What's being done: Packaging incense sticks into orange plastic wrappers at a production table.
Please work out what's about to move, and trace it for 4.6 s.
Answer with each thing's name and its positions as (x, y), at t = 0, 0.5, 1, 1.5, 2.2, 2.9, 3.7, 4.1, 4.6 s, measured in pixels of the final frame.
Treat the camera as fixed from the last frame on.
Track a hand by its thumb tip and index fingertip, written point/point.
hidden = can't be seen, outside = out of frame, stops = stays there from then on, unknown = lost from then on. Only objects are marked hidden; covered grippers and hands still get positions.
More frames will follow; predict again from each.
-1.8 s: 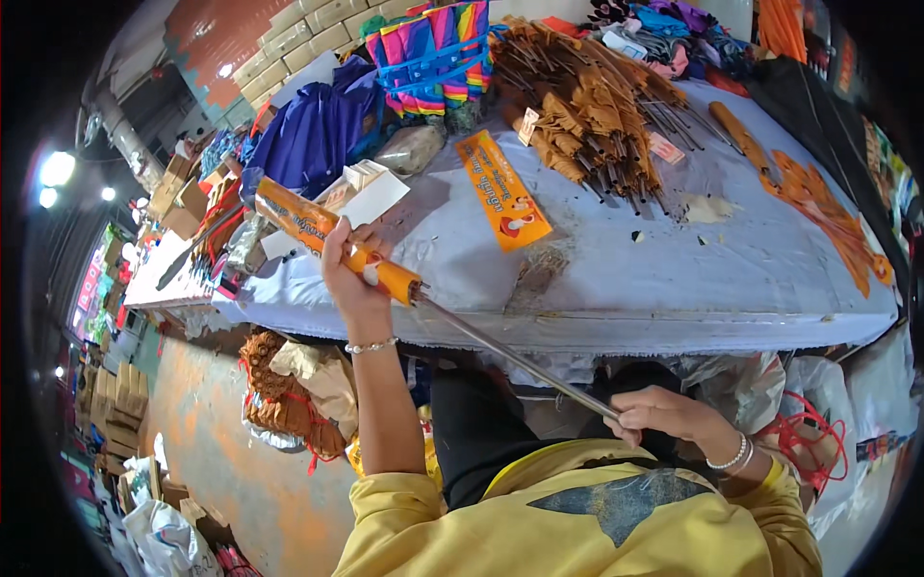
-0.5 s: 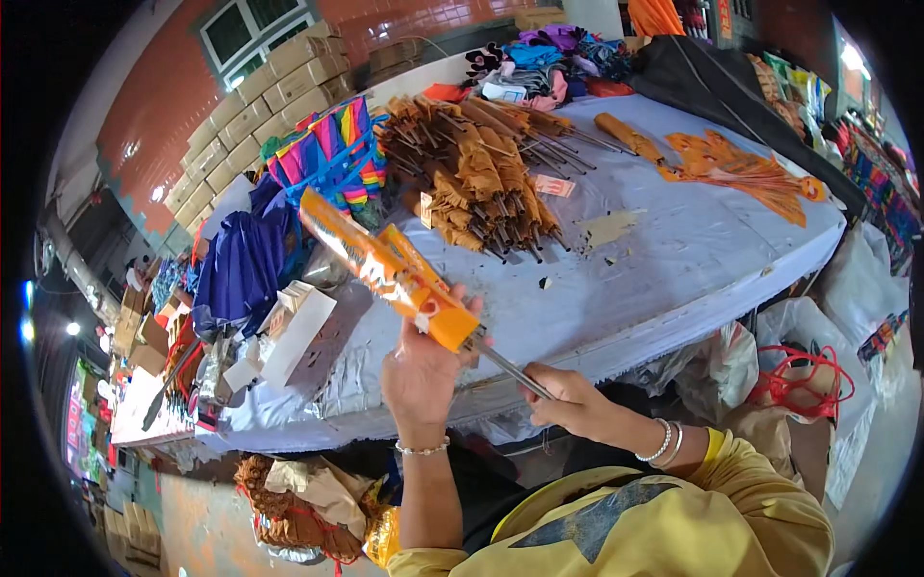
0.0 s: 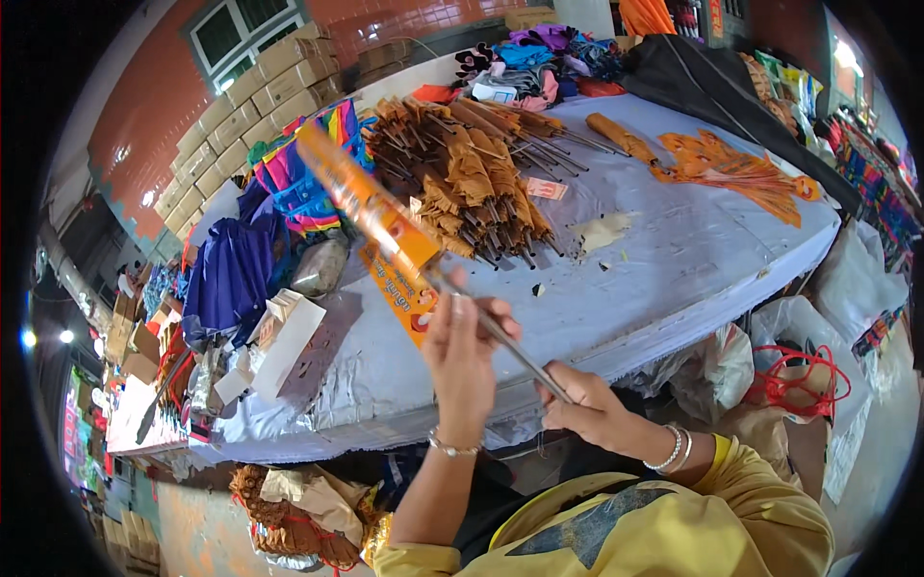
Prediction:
folded umbrella in orange sleeve: (387, 219) (421, 93) hidden hidden hidden hidden hidden hidden hidden
folded brown umbrella: hidden hidden hidden hidden hidden (512, 155) (564, 387) (579, 363) (641, 365)
left hand: (459, 298)/(475, 282) (337, 400)/(337, 390) (354, 389)/(354, 386) (344, 387)/(346, 387) (337, 409)/(341, 403) (345, 392)/(349, 387) (582, 377)/(561, 334) (570, 315)/(577, 299) (448, 334)/(433, 318)
right hand: (543, 421)/(546, 408) (539, 180)/(542, 181) (421, 104)/(429, 105) (419, 107)/(419, 105) (526, 189)/(521, 159) (588, 191)/(564, 158) (581, 441)/(559, 402) (565, 398)/(565, 379) (618, 392)/(618, 359)

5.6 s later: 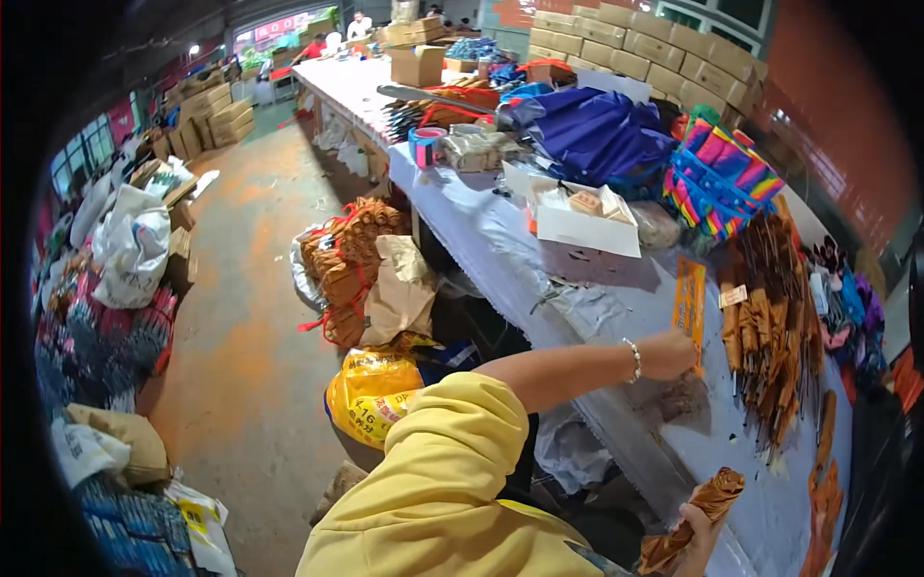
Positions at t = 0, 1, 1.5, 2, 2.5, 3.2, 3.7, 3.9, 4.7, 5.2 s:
folded brown umbrella: (696, 519) (696, 501) (682, 480) (687, 468) (678, 478) (682, 464) (683, 465) (679, 461) (683, 457) (679, 500)
orange printed plastic sleeve: (690, 310) (695, 368) (691, 357) (694, 352) (700, 351) (708, 375) (733, 374) (722, 368) (710, 384) (704, 408)
left hand: (678, 367)/(679, 361) (668, 442)/(677, 434) (671, 431)/(667, 425) (679, 425)/(676, 416) (695, 423)/(690, 416) (688, 424)/(696, 421) (707, 435)/(708, 428) (709, 427)/(701, 422) (711, 413)/(706, 368) (696, 438)/(707, 441)
right hand: (693, 504)/(707, 483) (683, 492)/(699, 457) (665, 487)/(688, 447) (668, 480)/(692, 436) (663, 493)/(692, 454) (669, 483)/(683, 470) (668, 480)/(688, 469) (665, 480)/(686, 467) (672, 477)/(692, 465) (663, 484)/(658, 467)

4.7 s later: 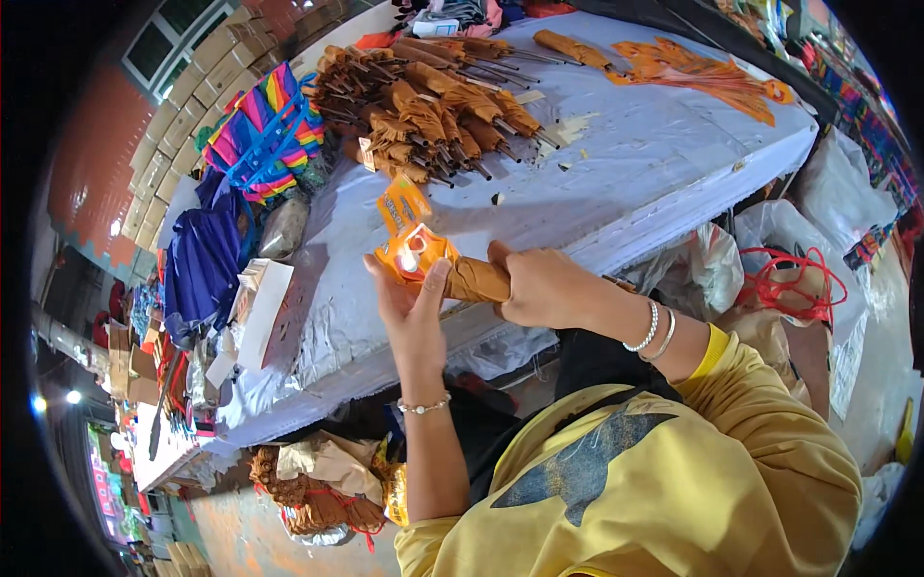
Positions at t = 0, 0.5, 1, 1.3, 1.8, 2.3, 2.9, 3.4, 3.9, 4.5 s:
folded brown umbrella: (488, 283) (531, 306) (493, 282) (477, 287) (383, 314) (393, 339) (422, 329) (420, 329) (419, 343) (431, 345)
orange printed plastic sleeve: (410, 238) (423, 261) (423, 273) (414, 275) (238, 352) (254, 332) (291, 330) (313, 322) (308, 343) (321, 344)
left hand: (424, 261)/(389, 242) (448, 285)/(466, 259) (446, 289)/(441, 257) (466, 284)/(447, 259) (253, 341)/(273, 310) (260, 320)/(261, 287) (308, 309)/(301, 290) (340, 302)/(335, 288) (330, 329)/(327, 307) (344, 331)/(347, 311)
right hand: (507, 302)/(506, 267) (499, 328)/(488, 318) (493, 315)/(477, 262) (480, 313)/(463, 249) (512, 308)/(480, 261) (520, 348)/(525, 363) (528, 323)/(537, 328) (462, 341)/(420, 326) (450, 335)/(434, 327) (445, 358)/(419, 330)

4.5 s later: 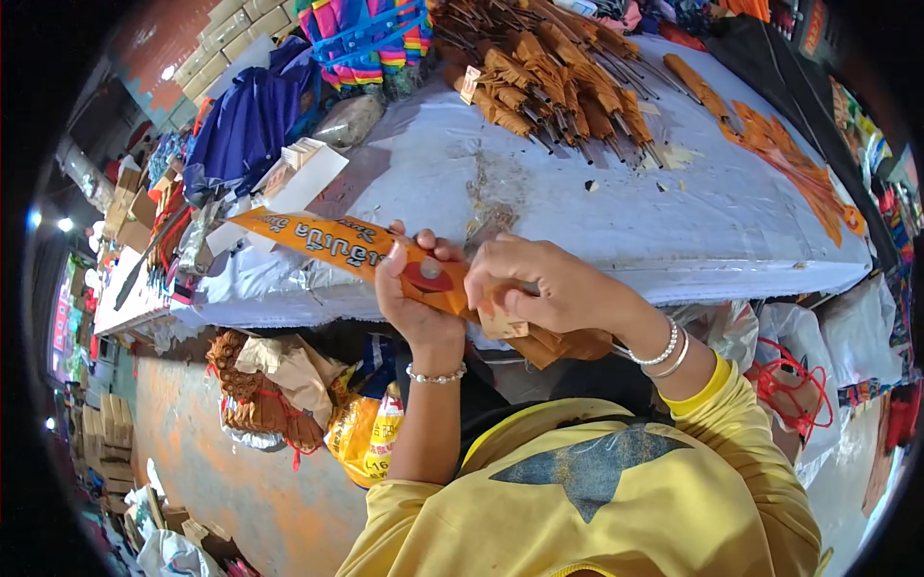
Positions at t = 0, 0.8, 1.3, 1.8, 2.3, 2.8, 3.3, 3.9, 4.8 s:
folded brown umbrella: (484, 300) (453, 297) (456, 300) (456, 293) (464, 291) (485, 295) (435, 270) (436, 210) (401, 239)
orange printed plastic sleeve: (361, 251) (315, 270) (332, 267) (347, 245) (354, 232) (349, 191) (361, 216) (408, 192) (360, 219)
left hand: (394, 248)/(404, 228) (372, 262)/(374, 235) (365, 262)/(371, 237) (363, 249)/(383, 223) (458, 257)/(449, 242) (484, 266)/(458, 237) (385, 222)/(392, 196) (424, 278)/(478, 246) (340, 181)/(350, 187)
right hand: (495, 319)/(482, 279) (481, 295)/(480, 266) (486, 315)/(469, 270) (489, 304)/(480, 264) (491, 297)/(490, 251) (498, 289)/(500, 268) (511, 313)/(516, 276) (537, 264)/(540, 294) (553, 325)/(558, 332)

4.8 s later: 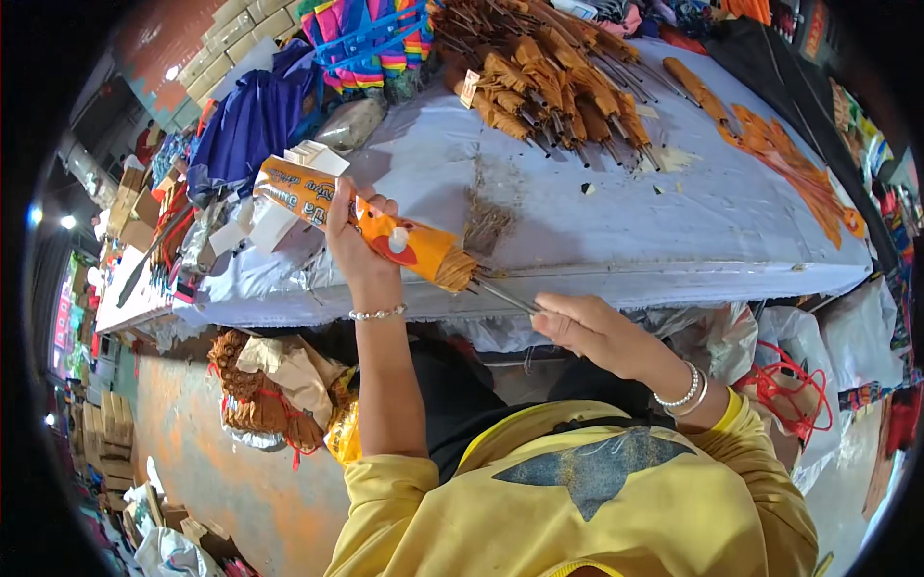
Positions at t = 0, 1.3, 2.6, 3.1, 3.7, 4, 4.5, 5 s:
folded brown umbrella: (397, 239) (437, 112) hidden hidden hidden hidden hidden hidden
orange printed plastic sleeve: (358, 219) (421, 91) hidden hidden hidden hidden hidden hidden
left hand: (338, 183)/(348, 188) (462, 178)/(471, 195) (381, 249)/(379, 250) (384, 251)/(382, 247) (381, 243)/(381, 238) (389, 240)/(387, 236) (389, 236)/(388, 232) (382, 241)/(382, 237)
right hand: (546, 325)/(552, 332) (561, 318)/(559, 317) (573, 24)/(572, 19) (578, 95)/(578, 90) (857, 471)/(848, 414) (822, 494)/(817, 417) (817, 477)/(819, 426) (864, 437)/(856, 410)

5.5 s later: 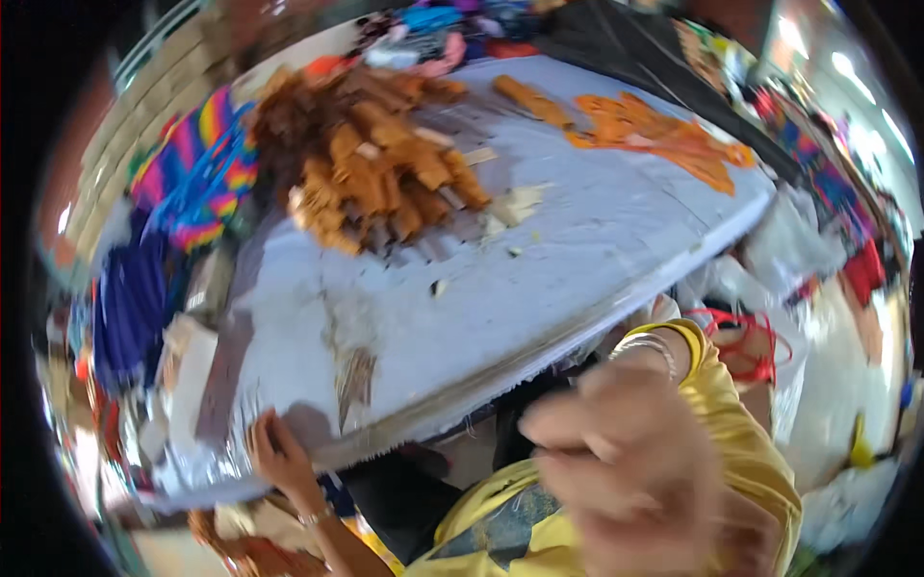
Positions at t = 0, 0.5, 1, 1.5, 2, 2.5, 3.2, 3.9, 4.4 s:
orange printed plastic sleeves: hidden (653, 141) (654, 151) (672, 133) (331, 297) (320, 345) (324, 329) (305, 325) (304, 330)
left hand: (274, 421)/(272, 414) (275, 410)/(274, 409) (275, 414)/(273, 412) (278, 413)/(275, 407) (272, 382)/(279, 366) (267, 310)/(258, 304) (327, 323)/(300, 292) (337, 381)/(332, 382) (327, 370)/(329, 373)
right hand: (576, 542)/(570, 507) (639, 151)/(628, 115) (644, 170)/(645, 164) (682, 137)/(676, 146) (439, 401)/(416, 391) (397, 380)/(370, 379) (376, 327)/(363, 321) (360, 369)/(351, 352) (352, 354)/(353, 348)

